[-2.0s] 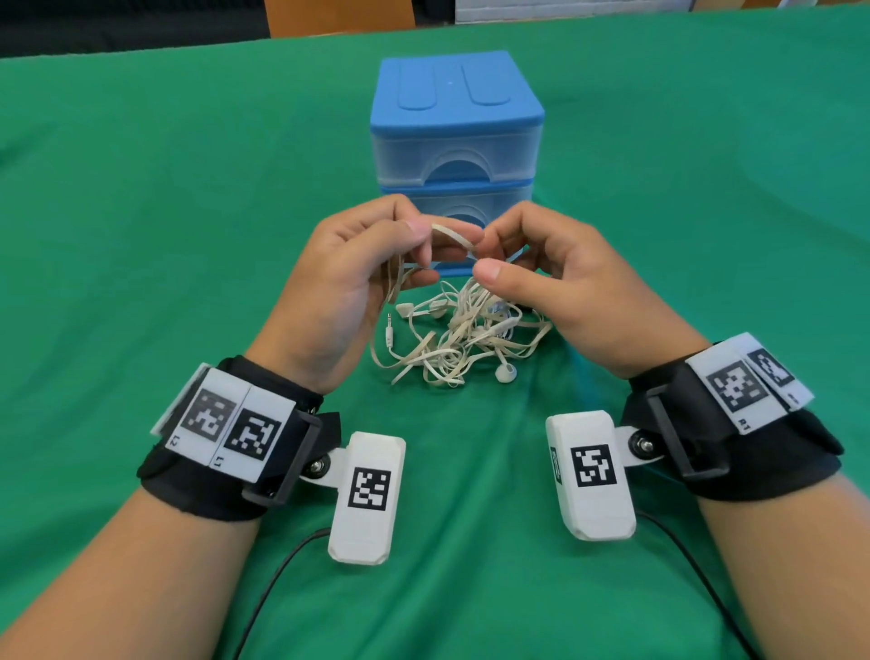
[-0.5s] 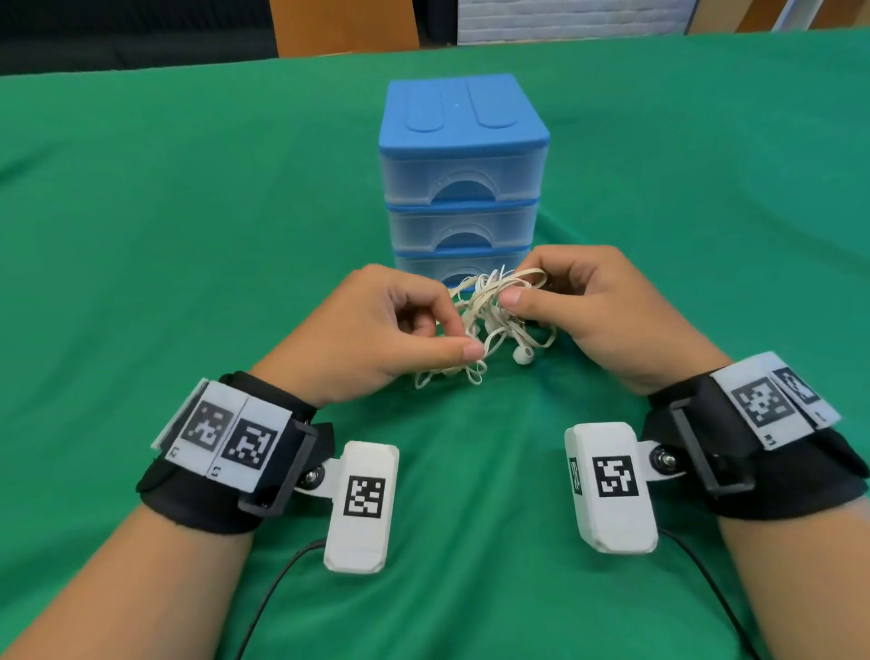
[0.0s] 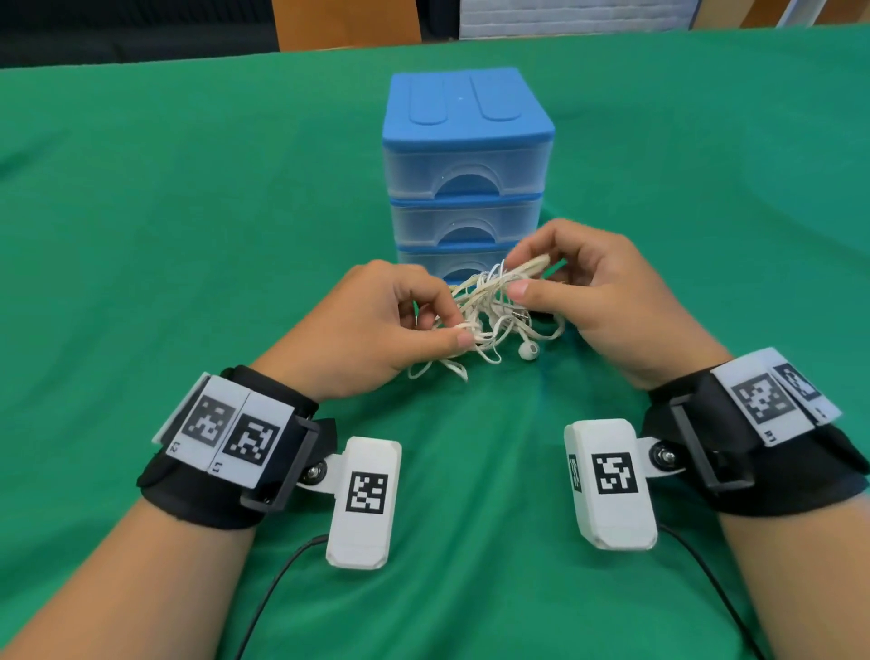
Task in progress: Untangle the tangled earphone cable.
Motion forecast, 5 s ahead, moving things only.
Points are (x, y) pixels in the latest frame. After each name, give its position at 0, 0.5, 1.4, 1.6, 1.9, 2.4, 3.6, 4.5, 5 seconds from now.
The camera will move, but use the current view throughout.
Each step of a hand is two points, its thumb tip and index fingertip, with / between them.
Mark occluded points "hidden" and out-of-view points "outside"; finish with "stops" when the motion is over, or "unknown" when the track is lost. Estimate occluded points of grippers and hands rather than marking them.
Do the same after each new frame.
cream flat-cable earphones: (500, 297) (485, 311) (503, 290) (491, 315) (502, 311) (506, 295) (503, 307) (508, 314) (520, 312)
tangled white earphone bundle: (483, 321) (471, 322) (472, 303) (469, 315) (470, 311) (465, 312) (465, 312) (457, 316) (467, 314)
left hand: (477, 339)/(456, 335) (479, 279)/(467, 291) (427, 228)/(429, 246) (459, 258)/(461, 274) (465, 255)/(464, 275) (441, 250)/(444, 272) (447, 259)/(451, 270) (454, 262)/(456, 258) (475, 332)/(484, 299)
right hand: (509, 286)/(511, 270) (482, 310)/(487, 299) (561, 239)/(560, 212) (517, 255)/(507, 212) (532, 227)/(523, 243) (631, 198)/(618, 194) (618, 190)/(618, 189) (641, 194)/(626, 206) (668, 186)/(646, 184)

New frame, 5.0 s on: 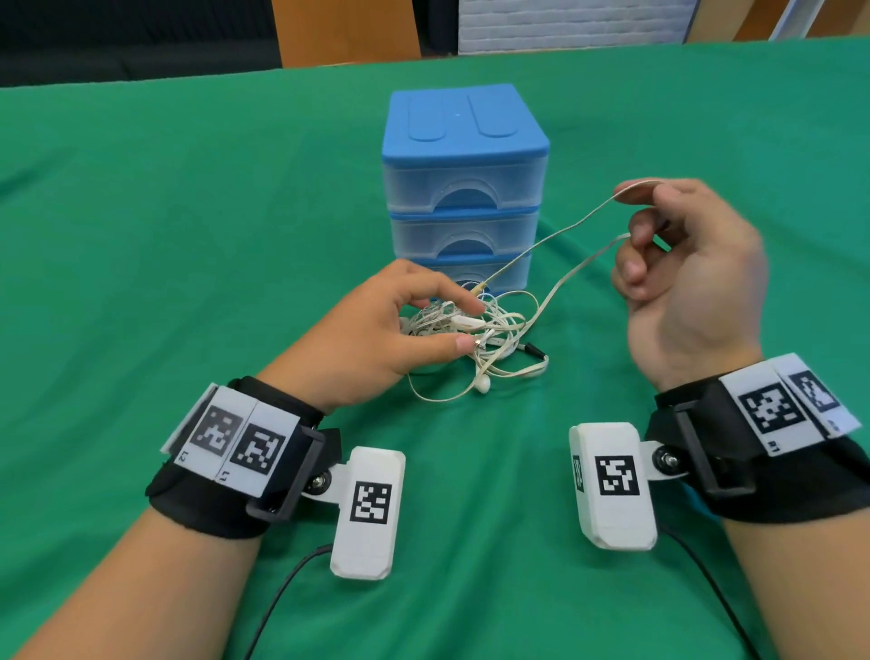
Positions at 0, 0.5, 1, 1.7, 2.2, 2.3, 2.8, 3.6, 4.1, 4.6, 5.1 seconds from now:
cream flat-cable earphones: (517, 324) (493, 352) (487, 350) (503, 336) (490, 342) (498, 337) (488, 343) (505, 315) (569, 303) (505, 343) (462, 345)
tangled white earphone bundle: (465, 327) (469, 328) (465, 331) (462, 329) (458, 326) (458, 328) (452, 327) (449, 329) (438, 332) (433, 348) (422, 355)
left hand: (472, 344)/(481, 311) (464, 308)/(464, 312) (462, 298)/(465, 309) (453, 296)/(446, 314) (444, 285)/(442, 304) (442, 285)/(438, 307) (435, 282)/(426, 297) (469, 337)/(480, 318) (442, 302)/(435, 320) (450, 284)/(454, 317) (434, 261)/(459, 305)
right hand: (658, 201)/(637, 200) (527, 259)/(508, 223) (487, 313)/(488, 299) (573, 282)/(545, 246) (512, 292)/(517, 297) (549, 251)/(551, 260) (517, 298)/(508, 292) (559, 212)/(568, 215) (643, 215)/(648, 198) (485, 300)/(468, 259) (466, 362)/(459, 332)

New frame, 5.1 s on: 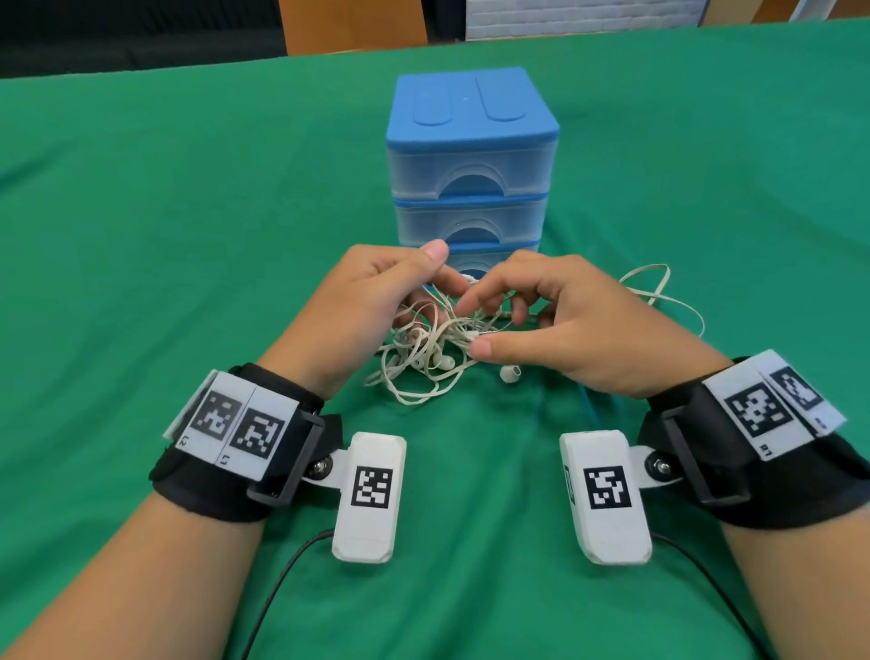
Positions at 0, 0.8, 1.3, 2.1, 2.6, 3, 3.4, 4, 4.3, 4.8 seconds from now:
cream flat-cable earphones: (469, 333) (596, 300) (548, 340) (487, 333) (494, 320) (525, 292) (509, 323) (538, 258) (536, 309) (577, 186)
tangled white earphone bundle: (428, 343) (445, 328) (451, 323) (418, 305) (404, 302) (412, 302) (436, 322) (425, 321) (421, 322) (419, 302)
left hand: (441, 248)/(466, 293) (471, 319)/(453, 310) (467, 327)/(467, 288) (408, 283)/(427, 251) (391, 279)/(409, 252) (393, 289)/(415, 256) (451, 338)/(459, 298) (444, 311)/(423, 325) (424, 267)/(406, 309) (433, 260)/(409, 299)
right hand: (473, 351)/(466, 320) (638, 180)/(641, 191) (531, 261)/(519, 260) (504, 360)/(518, 348) (529, 305)/(538, 313) (553, 234)/(560, 240) (492, 271)/(494, 279) (594, 98)/(583, 118) (524, 217)/(533, 233) outside/(690, 35)

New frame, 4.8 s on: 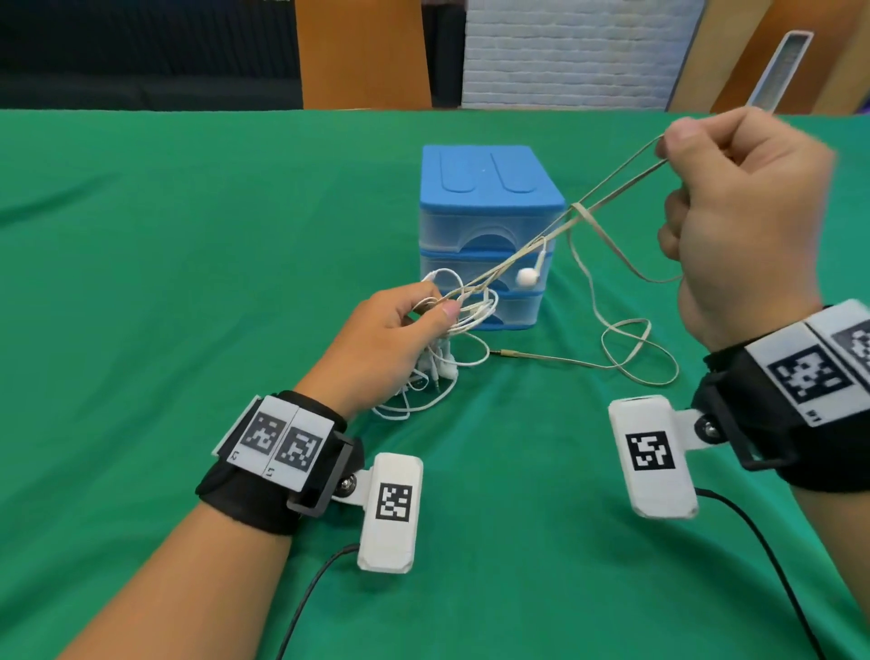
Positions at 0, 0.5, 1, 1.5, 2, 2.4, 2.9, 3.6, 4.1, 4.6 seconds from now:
cream flat-cable earphones: (585, 252) (574, 311) (590, 303) (545, 360) (527, 374) (530, 376) (521, 368) stops
tangled white earphone bundle: (442, 340) (428, 341) (428, 333) (431, 336) (427, 338) (440, 348) (441, 357) (441, 364) (445, 359) (446, 347)
left hand: (457, 304)/(432, 337) (433, 333)/(431, 252) (423, 309)/(442, 293) (440, 300)/(449, 290) (434, 269)/(457, 295) (460, 332)/(471, 298) (455, 312)/(474, 292) (461, 337)/(474, 300) (463, 347)/(475, 310) (446, 334)/(457, 294)
right hand: (683, 116)/(673, 149) (598, 222)/(614, 251) (649, 198)/(659, 226) (512, 304)/(504, 303) (484, 351)/(497, 355) (508, 313)/(508, 298) (508, 311)/(510, 310) (497, 323)/(503, 308) (524, 286)/(534, 288) (517, 307)/(532, 305)

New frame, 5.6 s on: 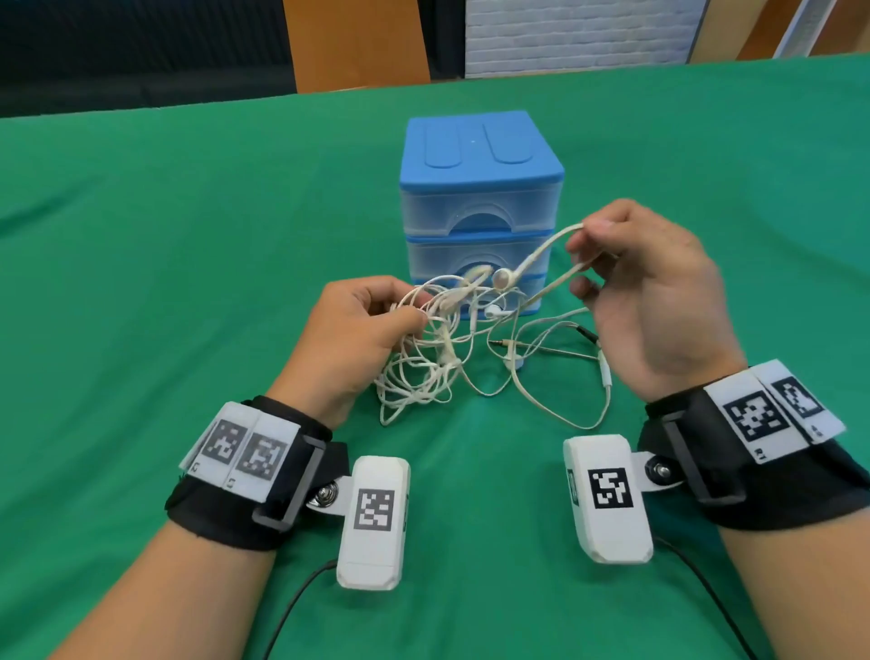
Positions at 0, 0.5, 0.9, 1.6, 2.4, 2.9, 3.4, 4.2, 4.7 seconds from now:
cream flat-cable earphones: (544, 333) (544, 343) (541, 345) (503, 327) (580, 312) (543, 336) (545, 353) (575, 329) (559, 339)
tangled white earphone bundle: (428, 343) (424, 340) (426, 334) (426, 335) (406, 345) (408, 349) (402, 353) (393, 344) (401, 344)
left hand: (421, 323)/(435, 312) (417, 299)/(422, 309) (424, 291)/(427, 288) (429, 297)/(422, 268) (392, 304)/(431, 294) (438, 323)/(429, 298) (424, 303)/(424, 314) (401, 283)/(401, 298) (407, 290)/(402, 279)
right hand: (591, 232)/(598, 246) (548, 274)/(543, 291) (533, 276)/(544, 281) (493, 345)/(528, 370) (676, 208)/(694, 241) (544, 270)/(530, 265) (515, 306)/(511, 315) (588, 237)/(583, 252) (538, 260)/(549, 264)

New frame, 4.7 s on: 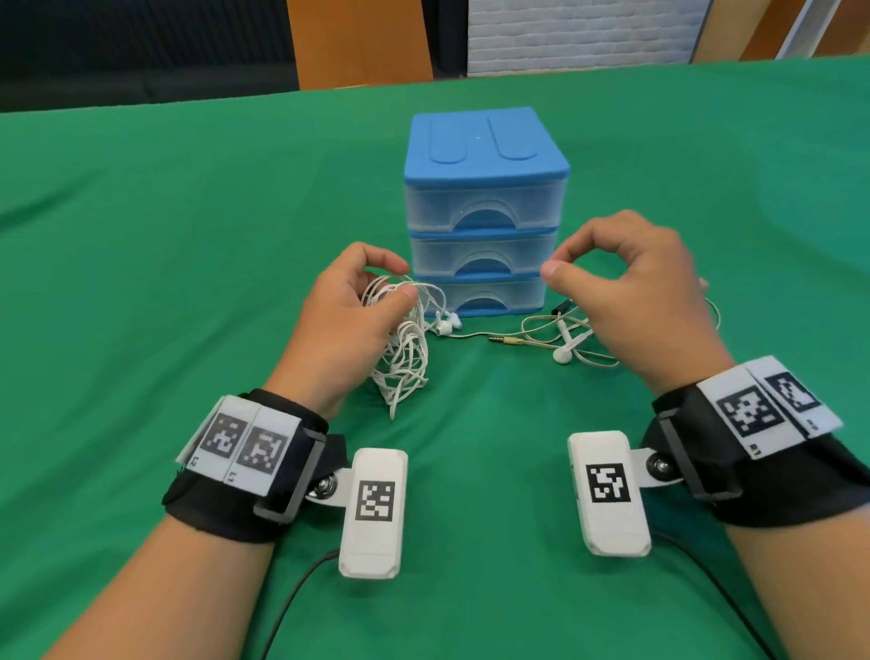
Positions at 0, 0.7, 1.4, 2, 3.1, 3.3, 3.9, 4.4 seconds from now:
cream flat-cable earphones: (564, 336) (532, 347) (676, 286) (671, 311) stops
tangled white earphone bundle: (405, 340) (411, 345) (417, 345) (425, 340) (435, 351) (442, 355) (451, 354) (452, 362)
left hand: (412, 286)/(407, 275) (425, 296)/(427, 285) (431, 296)/(432, 284) (438, 295)/(440, 274) (426, 305)/(460, 272) (435, 323)/(460, 278) (477, 317)/(458, 289) (479, 332)/(475, 310)
right hand: (544, 257)/(555, 261) (537, 344)/(553, 347) (674, 211)/(688, 228) (678, 230)/(648, 224) (484, 337)/(478, 316) (487, 327)/(495, 327) (493, 328)/(505, 312) (488, 344)/(498, 321)

